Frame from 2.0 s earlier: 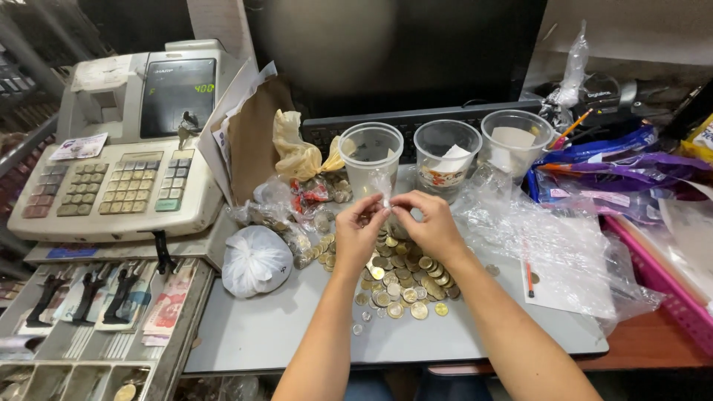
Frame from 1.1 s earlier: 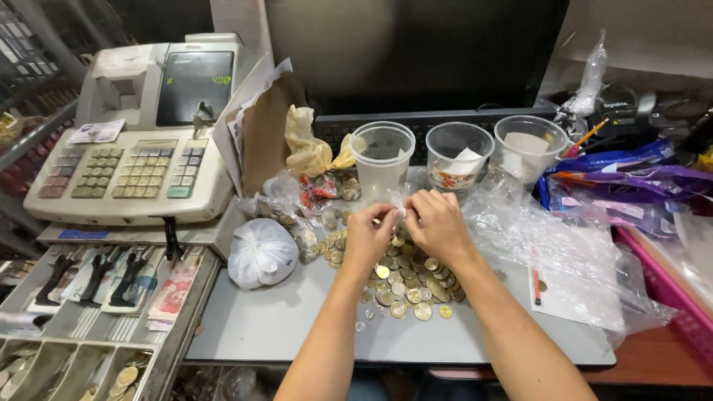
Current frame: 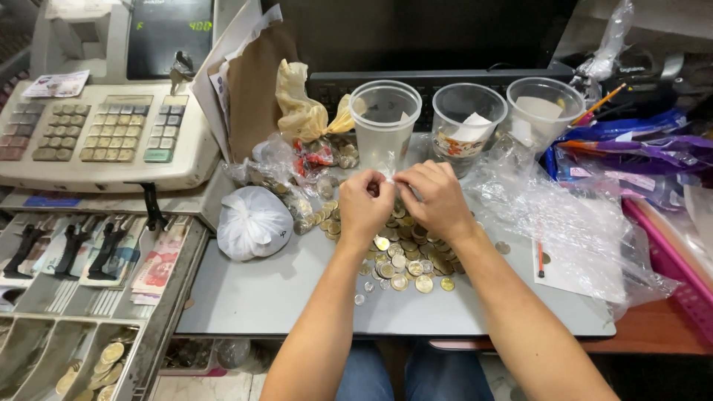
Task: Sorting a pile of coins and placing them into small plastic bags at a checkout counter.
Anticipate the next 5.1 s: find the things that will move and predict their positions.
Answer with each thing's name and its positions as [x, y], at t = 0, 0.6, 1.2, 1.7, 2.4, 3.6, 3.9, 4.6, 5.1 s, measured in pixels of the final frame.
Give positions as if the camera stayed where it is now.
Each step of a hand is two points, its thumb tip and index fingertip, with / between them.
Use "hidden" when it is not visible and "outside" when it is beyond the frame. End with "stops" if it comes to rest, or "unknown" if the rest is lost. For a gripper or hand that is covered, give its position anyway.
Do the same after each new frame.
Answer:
right hand: [398, 184]/[396, 184] [404, 185]/[403, 188] [395, 187]/[395, 186] [400, 186]/[402, 187] [394, 185]/[391, 183] [409, 180]/[408, 180] [398, 184]/[399, 186] [399, 183]/[396, 184] [418, 171]/[413, 174]

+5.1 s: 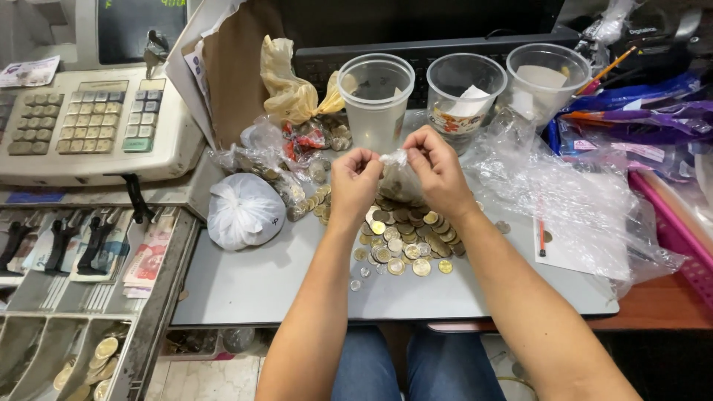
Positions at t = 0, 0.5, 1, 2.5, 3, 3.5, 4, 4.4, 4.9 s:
small clear plastic coin bag: [399, 178] [409, 168] [382, 157] [401, 167] [394, 171] [392, 169] [379, 172] [414, 123] [574, 159]
left hand: [381, 164]/[385, 164] [408, 172]/[406, 170] [338, 135]/[341, 131] [391, 150]/[387, 150] [384, 146]/[381, 145] [375, 143]/[372, 143] [369, 141]/[365, 138] [385, 153]/[383, 142] [375, 145]/[368, 139]
right hand: [411, 148]/[406, 152] [431, 132]/[425, 121] [405, 159]/[408, 149] [414, 152]/[414, 148] [408, 154]/[411, 148] [411, 163]/[410, 159] [391, 151]/[389, 133] [444, 78]/[447, 74] [589, 173]/[639, 150]

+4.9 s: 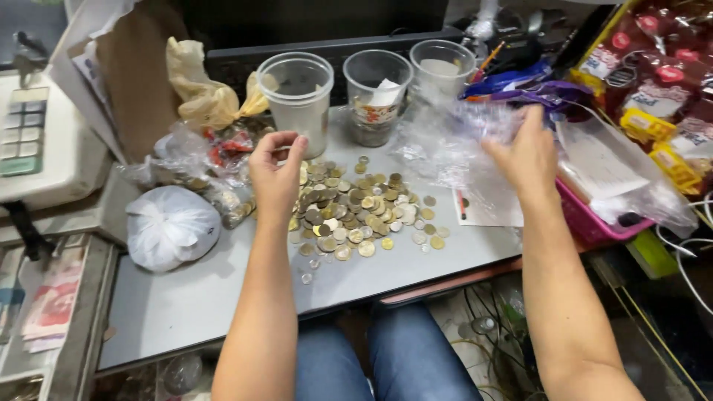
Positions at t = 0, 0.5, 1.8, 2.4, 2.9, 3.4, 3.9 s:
small clear plastic coin bag: [474, 134] [464, 153] hidden hidden hidden hidden hidden
small clear plastic coin bag: hidden hidden [292, 152] [340, 170] [342, 169] [346, 163] [346, 162]
left hand: [303, 138]/[295, 134] [318, 154]/[310, 155] [251, 131]/[259, 137] [324, 150]/[310, 142] [331, 155]/[314, 140] [337, 153]/[328, 145] [341, 156]/[330, 138]
right hand: [486, 144]/[517, 120] [464, 159]/[475, 160] [305, 136]/[306, 138] [331, 160]/[328, 149] [336, 155]/[332, 150] [337, 154]/[342, 139] [337, 148]/[346, 142]

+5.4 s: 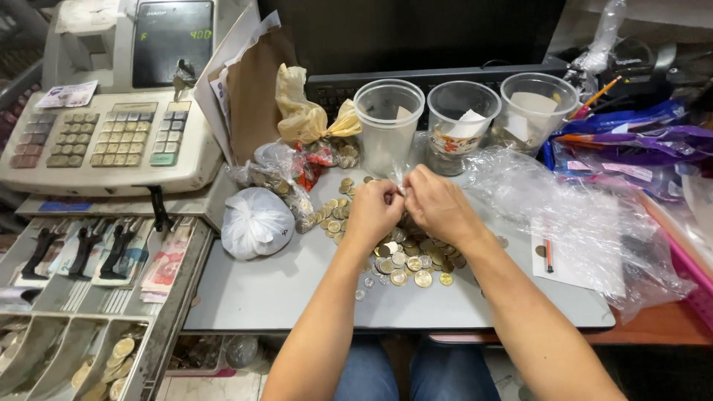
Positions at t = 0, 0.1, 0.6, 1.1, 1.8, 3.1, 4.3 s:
left hand: [399, 196]/[402, 197] [394, 189]/[396, 189] [402, 194]/[404, 193] [400, 198]/[398, 203] [392, 195]/[388, 200] stops

